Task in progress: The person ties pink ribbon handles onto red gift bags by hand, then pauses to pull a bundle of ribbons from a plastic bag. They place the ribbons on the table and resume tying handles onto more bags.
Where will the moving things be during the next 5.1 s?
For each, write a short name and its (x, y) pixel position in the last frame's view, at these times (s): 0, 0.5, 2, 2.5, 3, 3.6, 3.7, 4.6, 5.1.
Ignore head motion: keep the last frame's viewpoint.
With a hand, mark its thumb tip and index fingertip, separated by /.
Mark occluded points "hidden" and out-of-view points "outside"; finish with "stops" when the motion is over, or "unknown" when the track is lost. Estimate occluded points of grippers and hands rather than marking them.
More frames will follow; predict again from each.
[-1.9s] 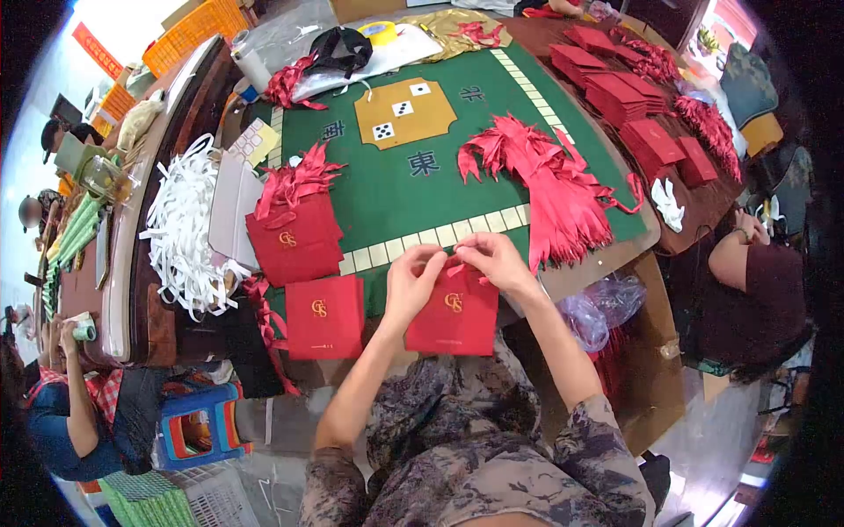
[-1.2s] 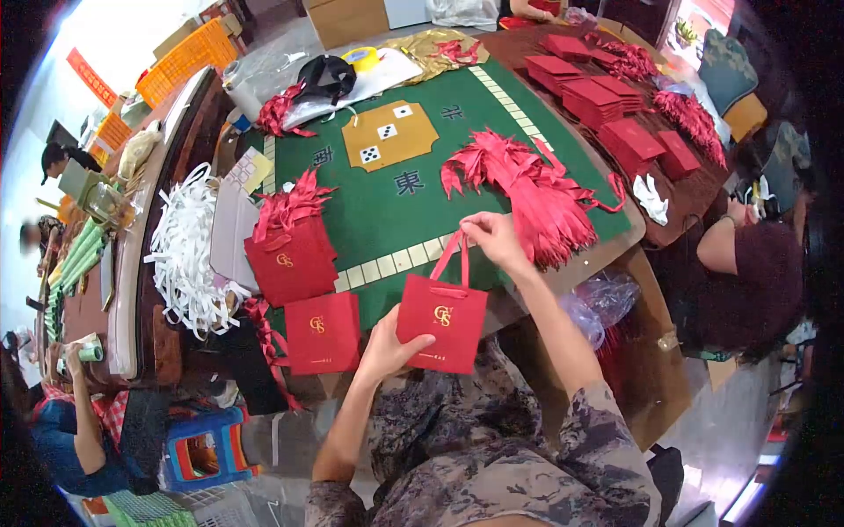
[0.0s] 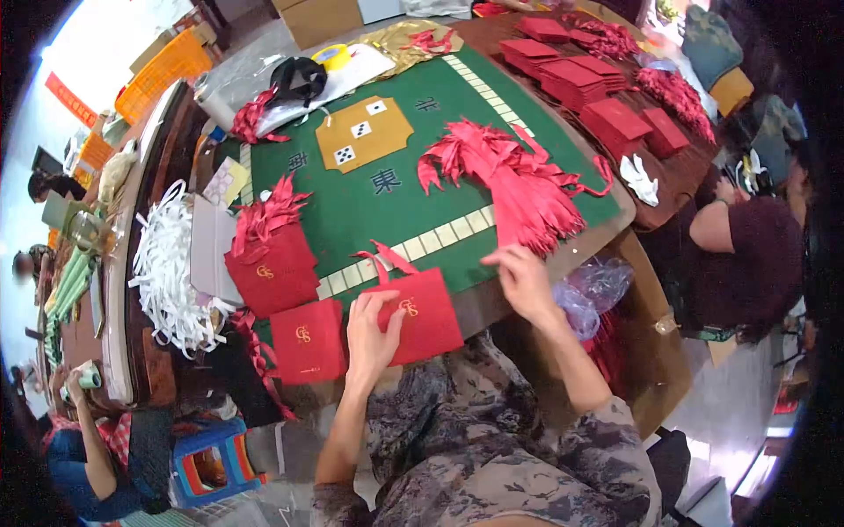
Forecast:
red gift bag with gold logo: (414, 318) (421, 322) (419, 338) (420, 338) (416, 340) (410, 338) (415, 336) (421, 328) (415, 336)
pink ribbon: hidden (485, 236) (459, 244) (462, 242) (463, 239) (461, 249) (440, 321) (430, 307) (418, 315)
left hand: (399, 312)/(393, 295) (414, 300)/(402, 281) (404, 307)/(406, 296) (410, 309)/(410, 298) (419, 322)/(419, 313) (414, 321)/(408, 312) (416, 321)/(409, 311) (383, 312)/(379, 297) (383, 314)/(381, 307)
right hand: (501, 268)/(490, 259) (481, 287)/(476, 278) (429, 303)/(430, 298) (428, 307)/(431, 299) (429, 305)/(435, 304) (408, 283)/(414, 284) (410, 269)/(415, 270) (419, 310)/(420, 300) (403, 316)/(410, 310)

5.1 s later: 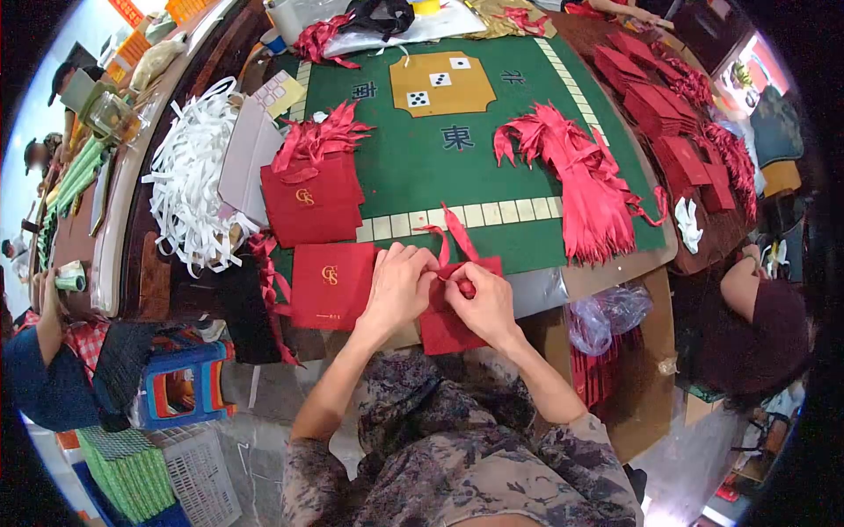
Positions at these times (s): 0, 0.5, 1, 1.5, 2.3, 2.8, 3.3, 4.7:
red gift bag with gold logo: (458, 308) (466, 310) (472, 313) (466, 312) (465, 309) (466, 308) (465, 307) (313, 193)
pink ribbon: (466, 287) (458, 280) (465, 296) (485, 329) (468, 308) (472, 309) (470, 311) (311, 158)
left hand: (429, 276)/(430, 268) (438, 278)/(442, 274) (445, 288)/(448, 279) (445, 286)/(452, 278) (453, 250)/(446, 233) (456, 247)/(455, 240) (463, 251)/(458, 245) (303, 216)/(283, 185)
right hand: (450, 284)/(458, 279) (445, 282)/(458, 280) (466, 272)/(472, 268) (456, 279)/(454, 279) (465, 248)/(472, 244) (475, 246)/(480, 244) (477, 245)/(472, 239) (441, 244)/(438, 239)

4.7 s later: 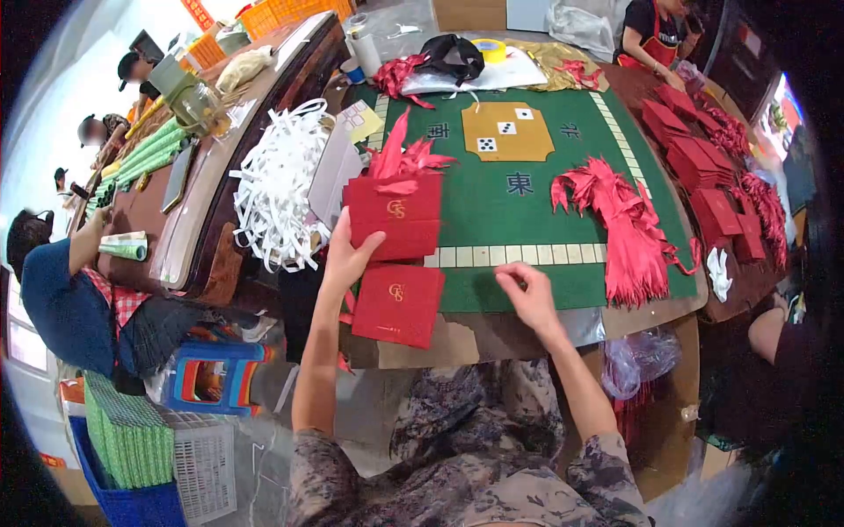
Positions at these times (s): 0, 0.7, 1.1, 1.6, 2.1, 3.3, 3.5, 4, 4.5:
red gift bag with gold logo: (397, 304) (418, 304) (473, 315) (473, 315) (474, 315) (498, 335) (501, 338) (505, 341) (508, 343)
left hand: (384, 234)/(368, 204) (367, 246)/(336, 228) (364, 251)/(338, 238) (387, 277)/(366, 256) (472, 294)/(470, 268) (500, 316)/(497, 290) (506, 320)/(501, 295) (512, 316)/(515, 302) (513, 313)/(519, 303)
right hand: (500, 276)/(498, 271) (442, 350)/(440, 311) (521, 308)/(525, 290) (561, 233)/(564, 214) (552, 319)/(551, 306) (546, 335)/(551, 328) (528, 323)/(533, 318) (527, 313)/(532, 315) (525, 315)/(531, 313)

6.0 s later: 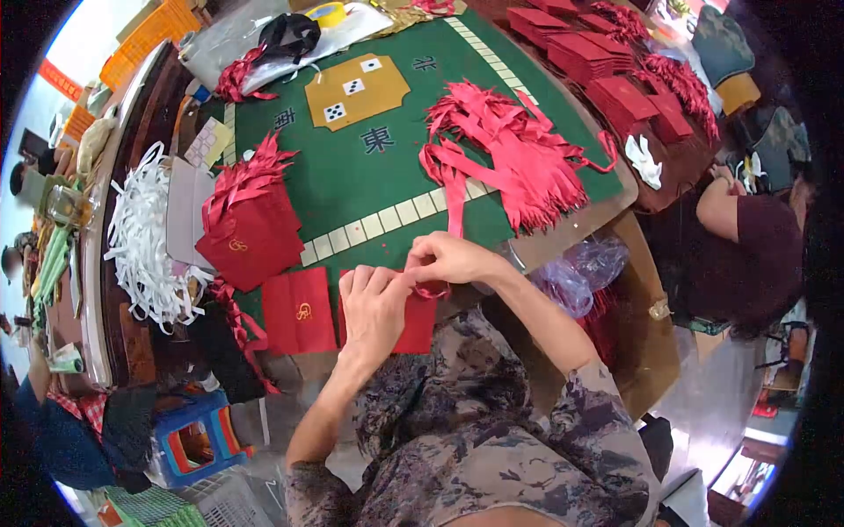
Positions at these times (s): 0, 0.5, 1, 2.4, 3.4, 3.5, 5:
red gift bag with gold logo: (394, 312) (391, 313) (351, 290) (393, 309) (390, 307) (390, 307) (407, 310)
pink ribbon: (455, 217) (422, 274) (388, 258) (441, 290) (413, 284) (414, 285) (414, 272)
left hand: (407, 289)/(410, 283) (392, 282)/(390, 275) (336, 257)/(339, 243) (386, 266)/(388, 256) (392, 327)/(387, 321) (386, 326)/(382, 319) (364, 301)/(363, 296)
right hand: (409, 278)/(412, 276) (395, 218)/(396, 218) (438, 267)/(434, 254) (484, 337)/(493, 330) (399, 342)/(401, 322) (397, 339)/(398, 322) (375, 304)/(383, 296)

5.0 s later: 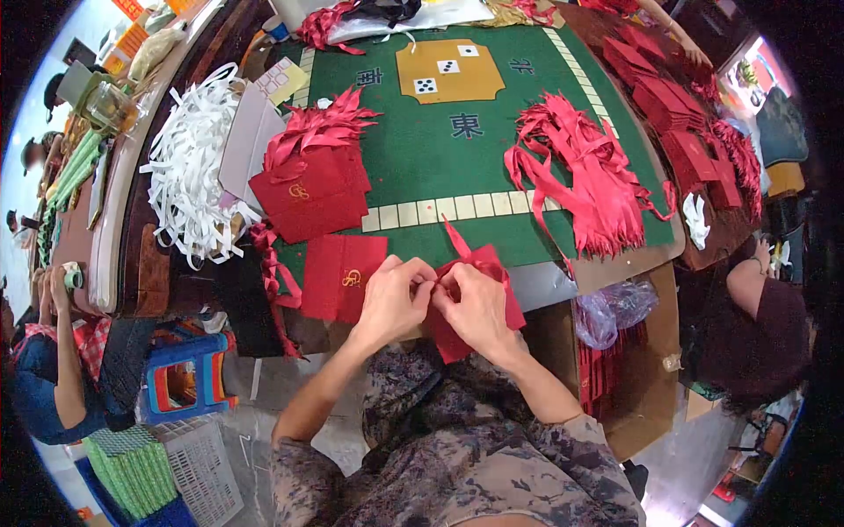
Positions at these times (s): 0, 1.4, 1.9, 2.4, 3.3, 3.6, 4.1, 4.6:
red gift bag with gold logo: (470, 303) (464, 317) (460, 308) (457, 306) (459, 309) (468, 289) (432, 291) (448, 306)
pink ribbon: (485, 267) (471, 335) (460, 298) (457, 297) (464, 309) (481, 276) (474, 223) (470, 238)
left hand: (428, 284)/(427, 278) (440, 289)/(442, 283) (428, 274)/(428, 262) (442, 244)/(427, 241) (448, 249)/(450, 243) (446, 316)/(433, 275) (405, 315)/(389, 278) (458, 357)/(478, 330)
right hand: (438, 290)/(447, 284) (452, 278)/(452, 282) (454, 237)/(461, 242) (459, 228)/(471, 225) (462, 243)/(457, 244) (483, 213)/(481, 215) (500, 207)/(499, 196) (568, 276)/(577, 269)

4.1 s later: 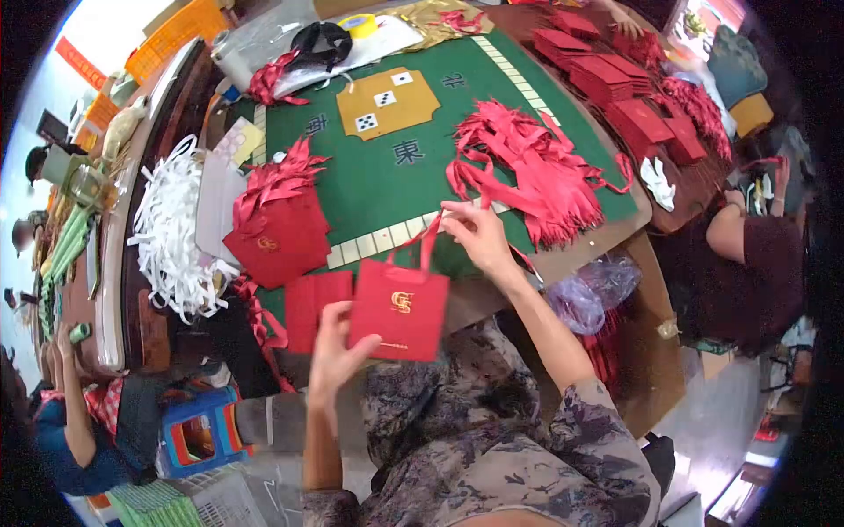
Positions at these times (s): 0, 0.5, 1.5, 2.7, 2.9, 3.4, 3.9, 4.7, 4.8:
red gift bag with gold logo: (398, 311) (413, 322) (424, 326) (435, 327) (438, 325) (432, 331) (424, 329) (429, 326) (430, 325)
pink ribbon: (429, 241) (421, 255) (413, 262) (414, 265) (414, 266) (408, 269) (404, 272) (406, 266) (404, 264)
pink ribbon: (491, 225) (494, 226) (471, 252) (473, 250) (473, 251) (475, 251) (467, 249) (451, 299) (451, 298)
left hand: (375, 336)/(355, 305) (431, 367)/(441, 338) (465, 322)/(462, 312) (440, 307)/(439, 292) (443, 308)/(442, 294) (435, 308)/(433, 297) (433, 312)/(433, 306) (439, 305)/(433, 298) (435, 303)/(429, 296)
right hand: (445, 221)/(443, 211) (527, 270)/(534, 262) (473, 319)/(474, 308) (453, 299)/(458, 293) (452, 300)/(456, 292) (450, 306)/(450, 295) (450, 297)/(453, 293) (434, 267)/(438, 268) (439, 257)/(441, 258)

